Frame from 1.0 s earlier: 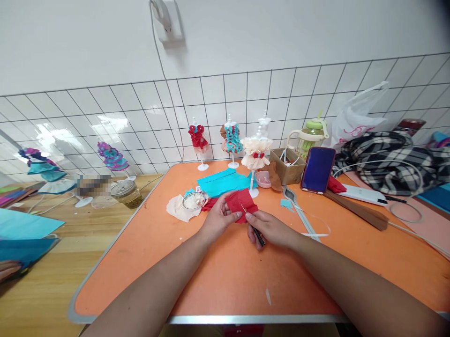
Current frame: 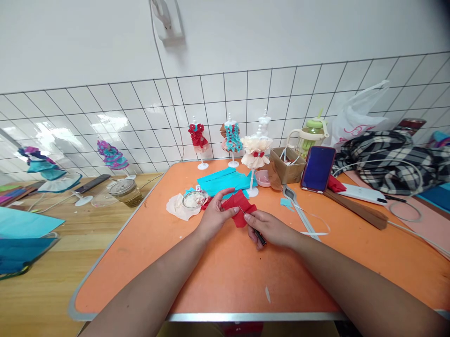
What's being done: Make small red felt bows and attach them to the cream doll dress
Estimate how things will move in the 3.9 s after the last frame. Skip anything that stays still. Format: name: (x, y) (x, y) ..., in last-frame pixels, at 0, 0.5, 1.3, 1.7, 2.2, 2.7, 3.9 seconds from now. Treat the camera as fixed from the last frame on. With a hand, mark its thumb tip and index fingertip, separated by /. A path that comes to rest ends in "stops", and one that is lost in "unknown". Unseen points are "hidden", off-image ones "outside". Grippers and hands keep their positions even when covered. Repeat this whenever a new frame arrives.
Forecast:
red felt strip: (240, 206) (241, 206) (242, 206) (243, 208) (244, 208) (244, 208) (243, 215)

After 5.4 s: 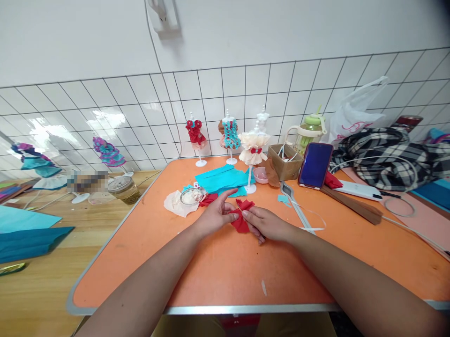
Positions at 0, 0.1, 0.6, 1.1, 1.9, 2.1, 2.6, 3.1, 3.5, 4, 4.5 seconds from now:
red felt strip: (242, 217) (242, 218) (245, 207) (236, 218) (245, 227) (244, 227) (239, 225) stops
black thread snips: (259, 237) (260, 237) (257, 209) (248, 221) (238, 211) (236, 211) (230, 209) stops
thin white tape strip: (313, 229) (313, 229) (313, 229) (313, 229) (313, 229) (313, 229) (313, 229) (313, 229) (289, 219) (252, 226) (254, 224)
left hand: (240, 215)/(238, 192) (238, 214)/(236, 192) (222, 200)/(222, 187) (233, 224)/(236, 221) (241, 239)/(246, 237) (238, 236)/(243, 238) (243, 237)/(245, 235) (236, 213)/(242, 209) (244, 217)/(247, 216) (254, 225)/(254, 217) (253, 222)/(251, 199)
right hand: (241, 212)/(247, 224) (241, 211)/(246, 223) (251, 214)/(246, 208) (249, 223)/(240, 220) (247, 211)/(236, 203) (245, 210)/(240, 206) (246, 196)/(240, 187) (299, 220)/(303, 219) (293, 222)/(295, 224) (260, 222)/(257, 225) (262, 216)/(260, 220)

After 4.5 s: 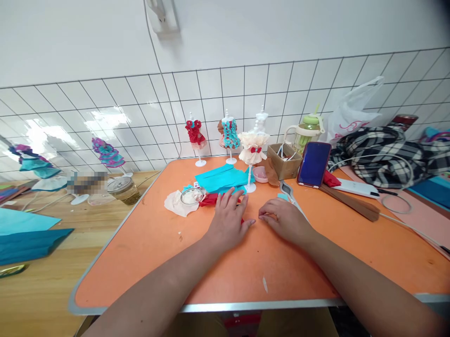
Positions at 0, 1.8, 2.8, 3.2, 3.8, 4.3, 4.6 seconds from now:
thin white tape strip: (256, 219) hidden (287, 195) (266, 202) (256, 206) (272, 197) (281, 198)
small light blue felt square: (283, 197) hidden (284, 186) (261, 205) (251, 209) (197, 192) hidden
left hand: (253, 220)/(251, 197) (233, 203)/(239, 190) (240, 206)/(226, 180) (254, 214)/(225, 182) (247, 208)/(231, 182) (200, 190)/(185, 167) (202, 190)/(193, 168)

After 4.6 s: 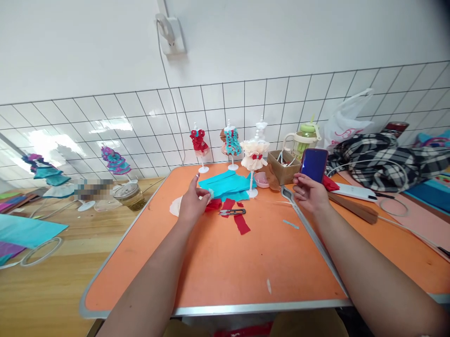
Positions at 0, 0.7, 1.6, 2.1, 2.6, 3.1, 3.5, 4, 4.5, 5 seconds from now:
left hand: (208, 195)/(198, 174) (213, 186)/(223, 178) (230, 193)/(254, 194) (235, 196)/(255, 198) (251, 212)/(250, 222) (247, 211)/(253, 212) (245, 210)/(250, 210) (243, 212)/(250, 214) (244, 213)/(247, 218) (250, 216)/(254, 216)
right hand: (298, 181)/(296, 176) (276, 189)/(272, 185) (258, 209)/(248, 207) (263, 199)/(257, 198) (263, 194)/(262, 198) (251, 208)/(248, 210) (249, 210)/(244, 209) (248, 211)/(243, 209) (249, 211)/(245, 211) (254, 201)/(255, 205)

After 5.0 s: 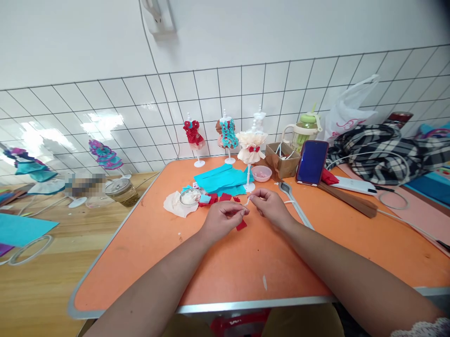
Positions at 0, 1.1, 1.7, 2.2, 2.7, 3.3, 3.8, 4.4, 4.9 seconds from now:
red felt strip: (240, 225) (240, 225) (240, 225) (240, 225) (258, 218) (286, 209) (251, 222) (244, 224) (243, 223)
left hand: (245, 212)/(250, 212) (241, 212)/(245, 214) (241, 213)/(244, 215) (240, 210)/(244, 215) (245, 211)/(245, 205) (243, 206)/(247, 208) (249, 216)/(241, 187) (246, 225)/(252, 211) (247, 226)/(252, 210)
right hand: (250, 197)/(251, 200) (284, 155)/(280, 152) (251, 204)/(242, 193) (247, 208)/(246, 210) (248, 207)/(244, 209) (282, 199)/(280, 200) (255, 219)/(252, 227) (257, 205)/(241, 202) (276, 197)/(275, 192)

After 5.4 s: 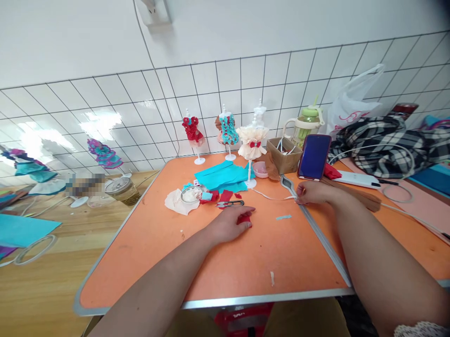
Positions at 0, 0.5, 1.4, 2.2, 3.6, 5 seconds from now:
thin white tape strip: (276, 198) (278, 200) (278, 188) (294, 183) stops
left hand: (251, 224)/(256, 210) (251, 224)/(256, 209) (251, 225)/(256, 209) (251, 225)/(256, 209) (245, 222)/(246, 224) (247, 219)/(247, 220)
right hand: (298, 202)/(300, 198) (300, 202)/(293, 197) (301, 194)/(296, 192) (299, 191)/(298, 193) (254, 220)/(252, 223) (254, 217)/(251, 221)

